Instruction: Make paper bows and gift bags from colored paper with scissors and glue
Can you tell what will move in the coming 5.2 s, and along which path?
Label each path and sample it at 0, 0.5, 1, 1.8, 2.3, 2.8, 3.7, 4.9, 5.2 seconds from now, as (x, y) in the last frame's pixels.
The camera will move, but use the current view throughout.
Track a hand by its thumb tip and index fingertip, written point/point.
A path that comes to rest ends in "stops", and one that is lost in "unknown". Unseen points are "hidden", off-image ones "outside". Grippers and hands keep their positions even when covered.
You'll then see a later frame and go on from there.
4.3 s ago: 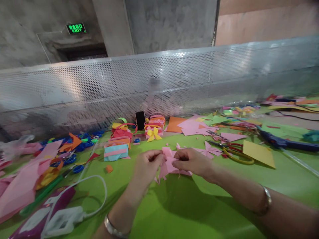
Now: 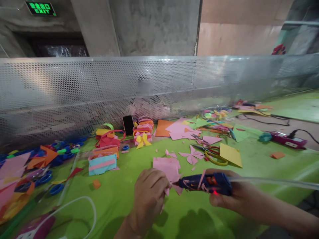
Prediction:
pink paper bow: (172, 187) (165, 183) (159, 175) (153, 172) (162, 163) (159, 167) (154, 174) stops
dark blue glue gun: (209, 183) (244, 152) (248, 142) stops
light blue paper gift bag: (103, 164) (103, 164) (103, 164) (103, 164) (101, 170) (118, 166) (149, 159) (152, 164) (152, 164)
left hand: (164, 179)/(168, 188) (158, 178)/(164, 183) (159, 175)/(153, 168) (153, 166)/(150, 165) (100, 149)/(100, 160) unknown
right hand: (205, 198)/(204, 192) (240, 159)/(243, 159) (260, 133)/(250, 129) (154, 166)/(160, 170) (161, 156)/(167, 162) (162, 157)/(166, 162) (158, 168)/(159, 172) (160, 164)/(160, 169) (160, 165)/(161, 170)

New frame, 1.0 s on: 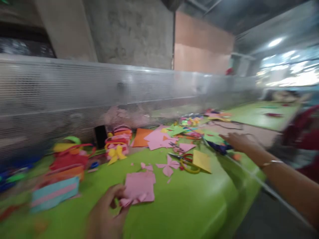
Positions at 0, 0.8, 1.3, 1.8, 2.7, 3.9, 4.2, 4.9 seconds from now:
pink paper bow: (131, 200) (122, 199) (133, 186) (128, 192) (122, 203) stops
light blue paper gift bag: (55, 193) (55, 193) (52, 207) (79, 196) (121, 180) (125, 187) stops
left hand: (130, 202)/(124, 192) (121, 192)/(120, 190) (51, 177)/(49, 193) unknown
right hand: (225, 141)/(218, 137) (124, 191)/(131, 195) (131, 179)/(139, 184) (131, 180)/(137, 184) (128, 193)/(129, 199) (132, 187)/(132, 193) (132, 188)/(133, 194) (133, 189)/(134, 196)

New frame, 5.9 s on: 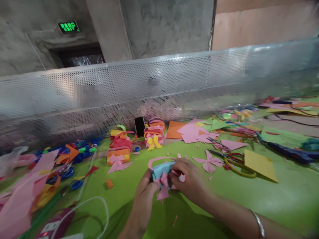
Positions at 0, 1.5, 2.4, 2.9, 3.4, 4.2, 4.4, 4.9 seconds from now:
pink paper bow: (164, 182) (167, 182) (161, 178) (161, 175) (160, 173) (162, 173) (162, 173) (166, 153)
light blue paper gift bag: (163, 172) (165, 174) (161, 172) (161, 172) (160, 169) (161, 170) (161, 170) (167, 148)
left hand: (162, 179)/(164, 170) (164, 175)/(164, 175) (163, 173)/(160, 168) (148, 165)/(150, 171) (142, 164)/(150, 167) (141, 169)/(138, 166) (143, 169)/(141, 164) (161, 182)/(159, 177)
right hand: (174, 173)/(176, 178) (166, 171)/(173, 171) (167, 169)/(169, 169) (172, 166)/(171, 166) (172, 166)/(172, 167) (173, 166)/(174, 167) (173, 166)/(174, 167) (183, 156)/(187, 152)

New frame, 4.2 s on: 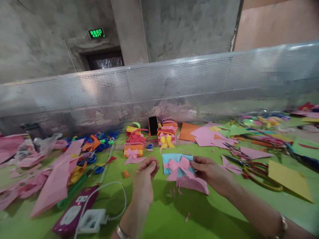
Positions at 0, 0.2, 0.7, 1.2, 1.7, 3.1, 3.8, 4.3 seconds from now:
pink paper bow: (178, 167) (178, 166) (184, 148) (133, 159) (131, 161) (133, 158) stops
light blue paper gift bag: (178, 164) (178, 164) (186, 144) (134, 156) stops
left hand: (156, 163)/(154, 159) (158, 162)/(156, 157) (175, 176)/(173, 172) (180, 217)/(189, 202) (171, 194)/(180, 186) (178, 172)/(174, 168) (180, 176)/(174, 177) (177, 173)/(175, 175)
right hand: (188, 163)/(188, 165) (187, 163)/(188, 165) (198, 155)/(202, 152) (144, 155)/(148, 155) (140, 155)/(140, 155) (180, 176)/(180, 181) (181, 177)/(180, 183) (185, 169)/(183, 174)

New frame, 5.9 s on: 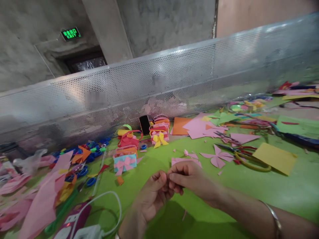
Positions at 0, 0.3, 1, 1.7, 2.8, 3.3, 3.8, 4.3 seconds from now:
left hand: (167, 174)/(168, 185) (170, 173)/(164, 178) (173, 174)/(165, 178) (171, 177)/(166, 179) (170, 178)/(168, 180) (171, 178)/(165, 180) (173, 179)/(168, 181) (157, 166)/(155, 164)
right hand: (167, 178)/(170, 185) (171, 178)/(173, 182) (173, 179)/(173, 181) (172, 180)/(173, 184) (173, 182)/(173, 185) (171, 181)/(173, 186) (173, 183)/(177, 185) (176, 219)/(170, 230)

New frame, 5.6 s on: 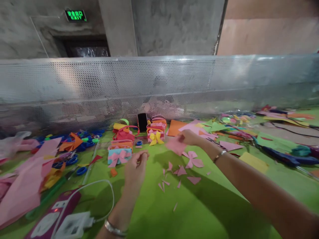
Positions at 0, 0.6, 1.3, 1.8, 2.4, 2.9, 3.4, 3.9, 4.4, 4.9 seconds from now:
pink paper square: (175, 145) (154, 170) (233, 176) (228, 181) (278, 154) (262, 163) stops
pink paper bow: (192, 159) (192, 159) (192, 159) (192, 159) (192, 159) (192, 159) (178, 149) (146, 151) stops
yellow paper sheet: (254, 161) (254, 161) (254, 161) (254, 161) (253, 146) (245, 151) stops
yellow-handled scissors: (234, 161) (234, 161) (234, 161) (234, 161) (234, 161) (235, 153) (233, 156) stops
left hand: (147, 155)/(148, 153) (135, 150)/(136, 148) (144, 154)/(143, 151) (144, 154)/(141, 150) (148, 156)/(145, 152) (157, 161)/(152, 160) (162, 168)/(165, 165) (164, 170)/(166, 170) (170, 190)/(176, 182) (168, 189)/(176, 181)
right hand: (176, 143)/(176, 140) (162, 164)/(152, 164) (232, 189)/(227, 175) (176, 202)/(170, 177) (262, 162)/(251, 157) (230, 170)/(226, 169) (176, 171)/(176, 159) (154, 150)/(152, 148) (172, 139)/(172, 136) (177, 127)/(178, 125)

